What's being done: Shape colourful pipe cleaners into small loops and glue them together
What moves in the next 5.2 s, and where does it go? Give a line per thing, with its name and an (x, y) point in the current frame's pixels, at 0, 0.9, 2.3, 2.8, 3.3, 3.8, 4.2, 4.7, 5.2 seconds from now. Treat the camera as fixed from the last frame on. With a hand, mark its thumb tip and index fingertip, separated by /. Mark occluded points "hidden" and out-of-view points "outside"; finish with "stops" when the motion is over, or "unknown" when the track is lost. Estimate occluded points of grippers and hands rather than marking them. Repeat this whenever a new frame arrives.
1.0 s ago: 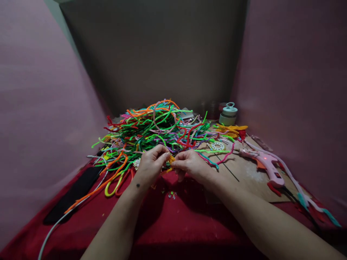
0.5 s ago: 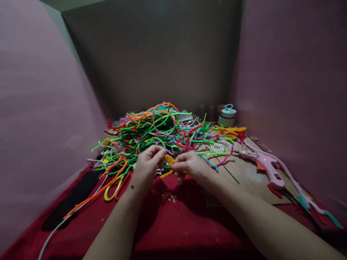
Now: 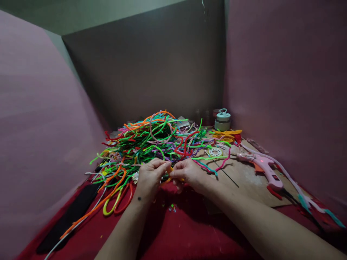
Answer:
yellow-orange pipe cleaner loop: (170, 172) (170, 165) (179, 159) (185, 151) (181, 154) (183, 153) (174, 160) (171, 165) (169, 174)
left hand: (171, 163)/(172, 168) (174, 167)/(173, 168) (172, 164)/(170, 172) (162, 158)/(161, 162) (181, 169)/(178, 172) (184, 171)/(180, 177) (166, 161)/(166, 160) (174, 168)/(169, 171) (174, 178)/(175, 174)
right hand: (171, 176)/(174, 180) (172, 176)/(174, 177) (175, 162)/(178, 166) (181, 154)/(183, 156) (177, 158)/(178, 159) (179, 155)/(181, 159) (173, 166)/(174, 171) (173, 174)/(176, 179) (174, 184)/(175, 185)

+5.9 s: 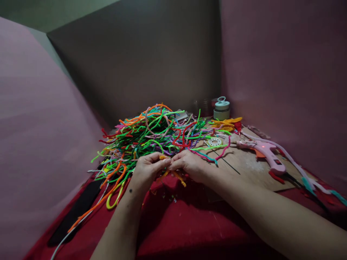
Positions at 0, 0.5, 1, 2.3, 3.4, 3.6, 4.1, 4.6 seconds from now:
yellow-orange pipe cleaner loop: (165, 160) (167, 166) (166, 161) (166, 157) (175, 150) (175, 151) (178, 151) (171, 155)
left hand: (170, 161)/(169, 163) (166, 157)/(165, 161) (160, 150)/(166, 155) (172, 157)/(170, 161) (173, 159)/(171, 152) (172, 159)/(171, 154) (172, 162)/(177, 161) (170, 163)/(169, 165)
right hand: (171, 170)/(174, 172) (169, 171)/(173, 173) (169, 167)/(174, 170) (171, 164)/(175, 168) (173, 155)/(174, 157) (172, 155)/(173, 159) (172, 157)/(177, 159) (172, 158)/(169, 162)

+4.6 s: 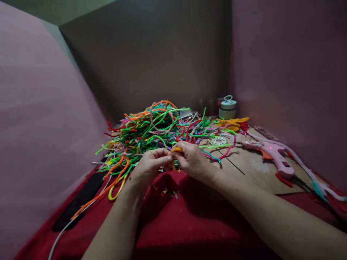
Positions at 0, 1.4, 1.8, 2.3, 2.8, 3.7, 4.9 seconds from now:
yellow-orange pipe cleaner loop: (175, 151) (174, 150) (175, 148) (182, 146) (181, 143) (181, 143) (220, 109)
left hand: (174, 158)/(172, 161) (166, 158)/(174, 166) (170, 157)/(171, 166) (173, 157)/(174, 158) (170, 157)/(174, 156) (171, 154)/(170, 158) (208, 111)/(205, 116)
right hand: (175, 154)/(173, 157) (171, 154)/(171, 156) (172, 153)/(172, 154) (179, 151)/(181, 153) (177, 147)/(178, 149) (177, 145)/(174, 146) (164, 170)/(163, 171)

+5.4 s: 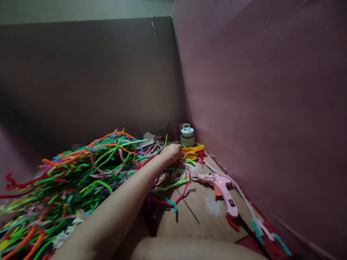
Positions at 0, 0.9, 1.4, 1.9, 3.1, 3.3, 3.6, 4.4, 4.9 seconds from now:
light green pipe cleaner: (132, 143) (132, 143) (132, 143) (132, 143) (139, 131) (151, 139) (171, 150) (189, 158) (187, 162)
left hand: (184, 152)/(183, 151) (110, 199)/(119, 195) (96, 197)/(99, 181) (94, 197)/(100, 187) (100, 201)/(107, 181) (101, 200)/(107, 181) (104, 198)/(107, 181) stops

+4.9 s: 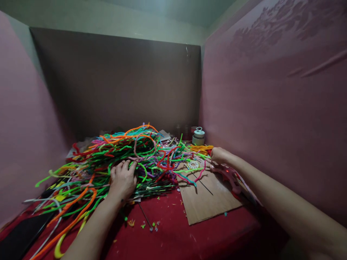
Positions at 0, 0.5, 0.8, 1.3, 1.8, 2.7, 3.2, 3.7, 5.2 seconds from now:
light green pipe cleaner: (200, 155) (201, 146) (198, 136) (167, 126) (118, 151) hidden hidden hidden hidden
tangled pile of colourful pipe cleaners: (125, 160) (125, 160) (125, 160) (125, 160) (125, 160) (125, 160) (123, 163) (122, 164) (124, 167)
left hand: (134, 173)/(137, 161) (135, 173)/(137, 160) (134, 169)/(138, 158) (135, 167)/(139, 162) (137, 168)/(140, 155) (129, 175)/(132, 164) (125, 167)/(127, 153) (120, 174)/(126, 160) (131, 177)/(133, 165)
right hand: (214, 161)/(212, 160) (216, 148)/(212, 150) (213, 137)/(211, 138) (193, 136)/(190, 136) (147, 148)/(146, 147) (128, 142)/(126, 130) (136, 164)/(133, 164) (142, 157)/(138, 161) (144, 181)/(135, 169)

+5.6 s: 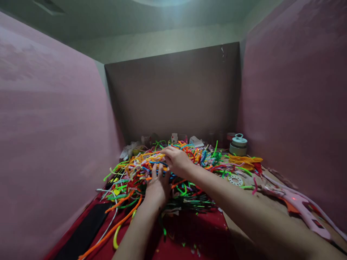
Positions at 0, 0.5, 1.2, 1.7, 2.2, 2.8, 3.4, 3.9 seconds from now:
dark green pipe cleaner: hidden hidden (180, 157) (181, 155) (182, 151) (237, 164) (234, 162) (222, 91)
left hand: (170, 183)/(171, 169) (171, 177)/(166, 161) (174, 181)/(166, 167) (174, 182)/(169, 169) (173, 179)/(168, 161) (172, 176)/(168, 162) (172, 175)/(167, 161) (173, 178)/(168, 163)
right hand: (167, 158)/(162, 154) (172, 174)/(170, 169) (185, 161)/(180, 160) (184, 159)/(183, 159) (192, 159)/(189, 160) (263, 166)/(262, 168) (256, 169)/(254, 165) (262, 119)/(260, 119)

